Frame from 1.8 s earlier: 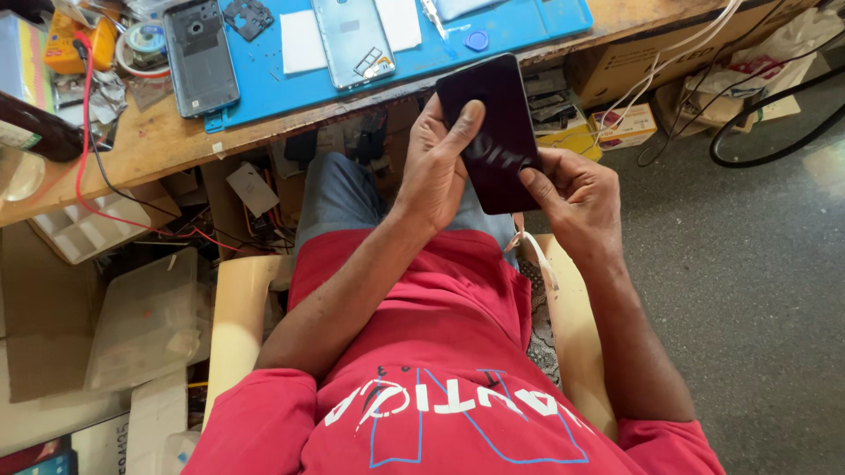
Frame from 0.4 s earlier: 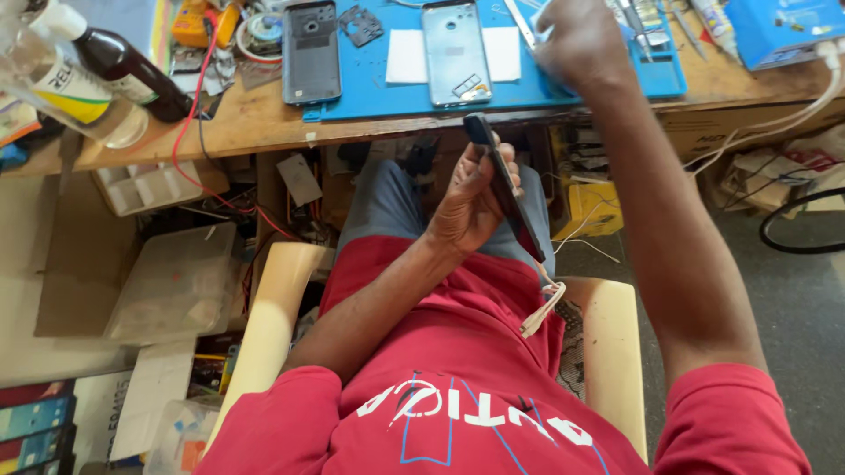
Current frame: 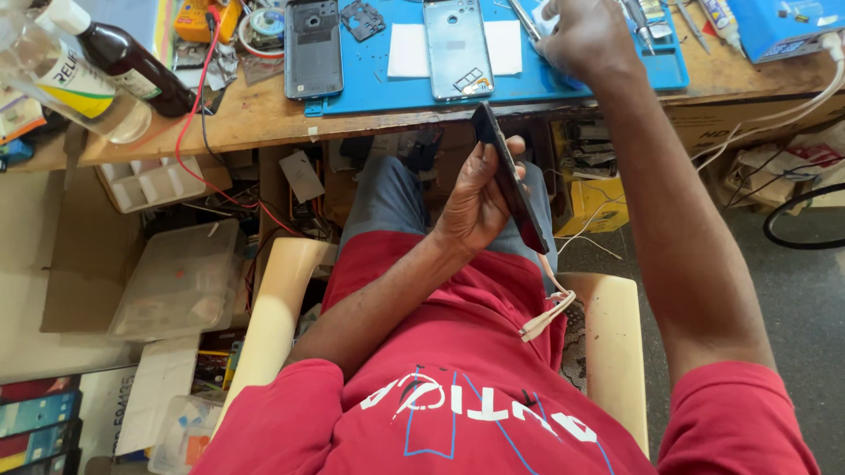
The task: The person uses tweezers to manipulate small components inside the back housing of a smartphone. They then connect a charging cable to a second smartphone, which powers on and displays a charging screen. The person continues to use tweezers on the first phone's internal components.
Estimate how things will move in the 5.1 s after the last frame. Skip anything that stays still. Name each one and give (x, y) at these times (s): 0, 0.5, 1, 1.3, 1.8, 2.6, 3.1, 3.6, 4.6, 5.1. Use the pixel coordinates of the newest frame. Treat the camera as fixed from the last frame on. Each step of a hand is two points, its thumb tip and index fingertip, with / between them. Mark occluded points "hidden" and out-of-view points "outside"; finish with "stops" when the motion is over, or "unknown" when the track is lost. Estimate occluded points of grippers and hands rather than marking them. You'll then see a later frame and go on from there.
black smartphone: (510, 179) (505, 176) (495, 169) (503, 176) (505, 174) (504, 176) (504, 175) (508, 168) stops
long metal tweezers: (524, 21) (648, 68) (644, 111) (599, 209) (602, 199) (602, 199) (603, 197) (610, 192) (606, 197) (615, 196)
white multi-head charging cable: (551, 311) (544, 311) (532, 297) (539, 303) (541, 302) (536, 304) (534, 303) (540, 293) (542, 292) (540, 285)
small light blue cloth: (549, 18) (562, 95) hidden hidden hidden hidden hidden hidden hidden hidden
left hand: (490, 131)/(511, 119) (484, 132)/(503, 135) (474, 135)/(493, 134) (480, 141)/(499, 146) (482, 142)/(499, 147) (484, 144)/(504, 152) (486, 142)/(506, 150) (491, 138)/(503, 131) (493, 139)/(507, 142) (494, 139)/(503, 133)
right hand: (514, 27)/outside (594, 88)/(609, 43) (570, 115)/(565, 99) (535, 181)/(535, 164) (541, 171)/(541, 157) (539, 172)/(538, 161) (547, 172)/(543, 159) (548, 164)/(546, 154) stops

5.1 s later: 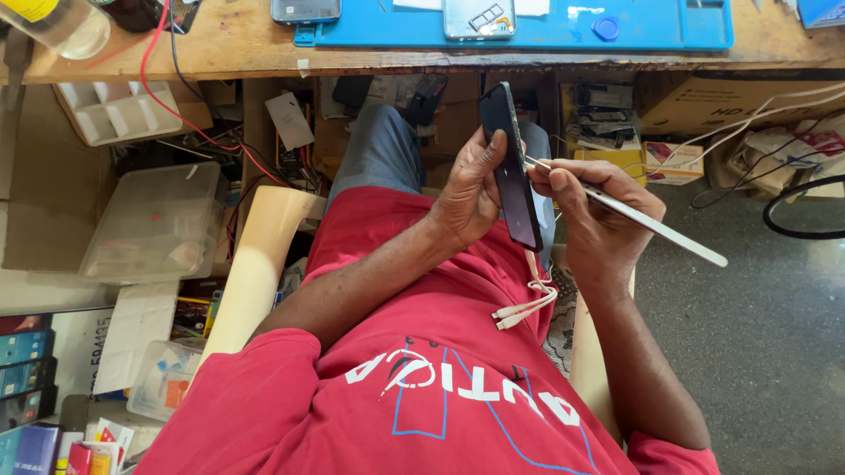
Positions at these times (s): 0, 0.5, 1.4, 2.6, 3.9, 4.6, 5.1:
long metal tweezers: (626, 211) (609, 213) (629, 210) (628, 194) (636, 193) (636, 197) (642, 193)
right hand: (559, 170)/(558, 162) (546, 170)/(549, 157) (561, 167)/(560, 157) (571, 160)/(565, 151) (574, 158)/(563, 154) stops

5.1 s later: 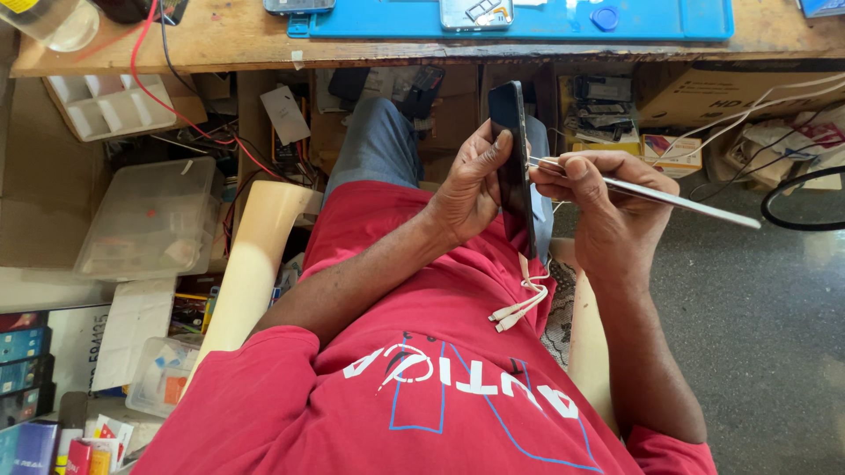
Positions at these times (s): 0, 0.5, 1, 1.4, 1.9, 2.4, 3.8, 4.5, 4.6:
black smartphone: (512, 169) (513, 166) (513, 169) (516, 170) (516, 166) (516, 143) (580, 33) outside outside
long metal tweezers: (643, 191) (639, 183) (642, 187) (641, 194) (639, 197) (623, 207) (688, 208) (772, 13) outside
white multi-head charging cable: (523, 305) (522, 304) (522, 306) (522, 308) (524, 306) (536, 285) (555, 228) (608, 44) (602, 31)
left hand: (503, 132)/(514, 130) (503, 128)/(511, 126) (505, 130)/(514, 128) (505, 133)/(516, 129) (504, 127)/(516, 123) (492, 111)/(507, 96) outside outside outside
right hand: (578, 158)/(566, 158) (585, 152)/(568, 154) (582, 157)/(567, 159) (586, 163)/(571, 162) (590, 165)/(577, 163) (582, 150)/(573, 136) (709, 126)/(701, 126) outside outside

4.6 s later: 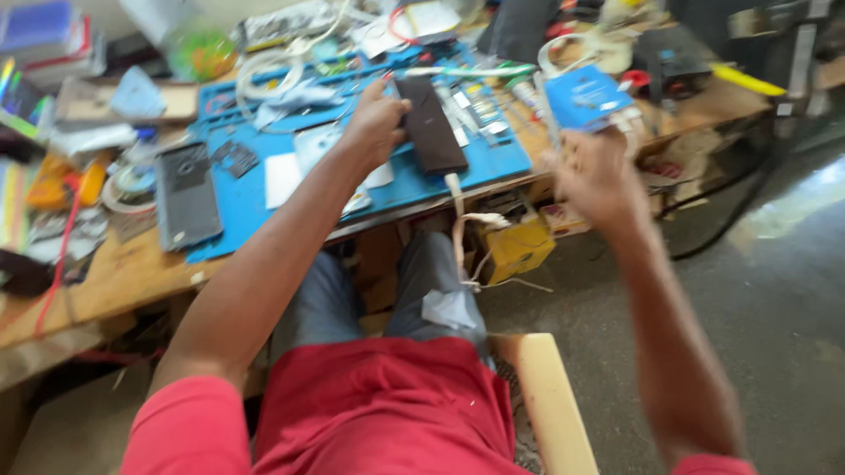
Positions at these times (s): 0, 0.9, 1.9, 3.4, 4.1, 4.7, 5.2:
black smartphone: (430, 125) (189, 45) (323, 99) (331, 88) stops
long metal tweezers: (549, 128) (522, 71) stops
white multi-head charging cable: (466, 231) (266, 167) (370, 179) (346, 184) stops
left hand: (432, 81)/(424, 47) (137, 17)/outside (276, 58)/(272, 32) (98, 54)/(79, 16) (60, 73)/(38, 54) (51, 61)/(26, 36) (57, 60)/(34, 39)
right hand: (545, 154)/(551, 141) (314, 93)/(314, 81) (324, 19)/(322, 15) (318, 106)/(326, 57) (365, 17)/outside (378, 13)/(382, 8) (379, 7)/outside

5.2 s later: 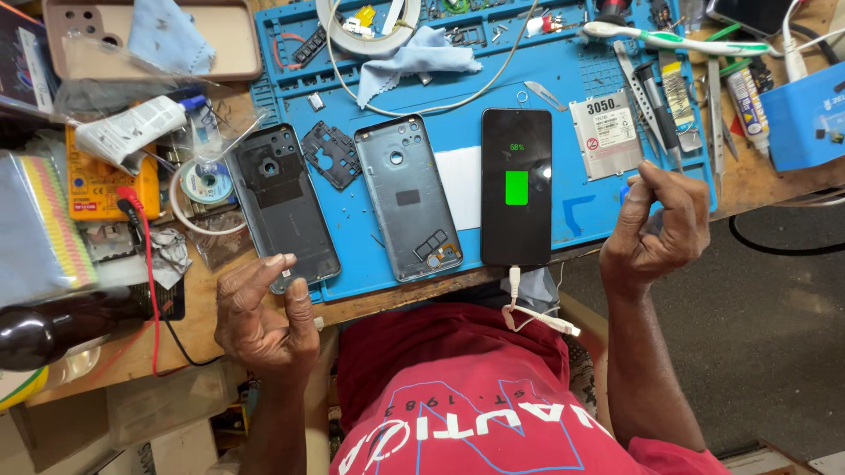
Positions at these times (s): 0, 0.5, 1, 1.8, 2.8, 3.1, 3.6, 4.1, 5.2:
black smartphone: (516, 187) (516, 187) (516, 187) (496, 253) (533, 247) (532, 248) (532, 245) (534, 241) (524, 250)
long metal tweezers: (714, 116) (714, 116) (714, 116) (714, 116) (731, 233) (733, 242) (701, 238) (699, 231) (690, 221)
white multi-head charging cable: (533, 315) (533, 315) (533, 315) (568, 403) (549, 400) (547, 403) (548, 399) (556, 395) (565, 388)
left hand: (300, 275)/(277, 261) (405, 316)/(393, 275) (493, 344)/(490, 253) (543, 274)/(532, 219) (515, 247)/(554, 243) (512, 252)/(551, 244) (514, 249)/(542, 246) (520, 257)/(542, 237) (536, 275)/(532, 238)
right hand: (648, 181)/(647, 167) (646, 191)/(644, 175) (577, 258)/(601, 210) (636, 337)/(665, 287) (705, 315)/(732, 292) (640, 330)/(666, 319) (625, 320)/(654, 309) (630, 305)/(659, 298) (644, 301)/(672, 284)

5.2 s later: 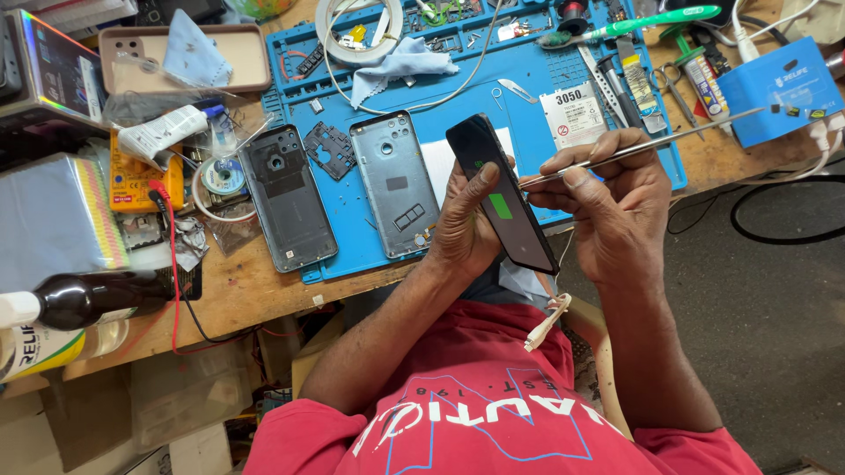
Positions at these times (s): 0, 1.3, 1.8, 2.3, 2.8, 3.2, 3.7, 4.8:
black smartphone: (503, 195) (502, 205) (503, 205) (503, 205) (502, 206) (502, 205) (501, 210) (518, 174)
long metal tweezers: (644, 145) (641, 163) (643, 163) (641, 164) (641, 166) (641, 165) (638, 170) (649, 139)
left hand: (490, 171)/(490, 149) (493, 182)/(491, 157) (495, 183)/(494, 159) (495, 183)/(495, 161) (495, 184)/(494, 162) (494, 184)/(494, 160) (493, 189)/(492, 166) (422, 179)/(419, 140)
right hand: (574, 170)/(596, 153) (571, 184)/(595, 171) (571, 185)/(597, 170) (570, 185)/(594, 174) (570, 188)/(595, 175) (571, 189)/(595, 180) (567, 195)/(590, 186) (542, 207)/(537, 191)

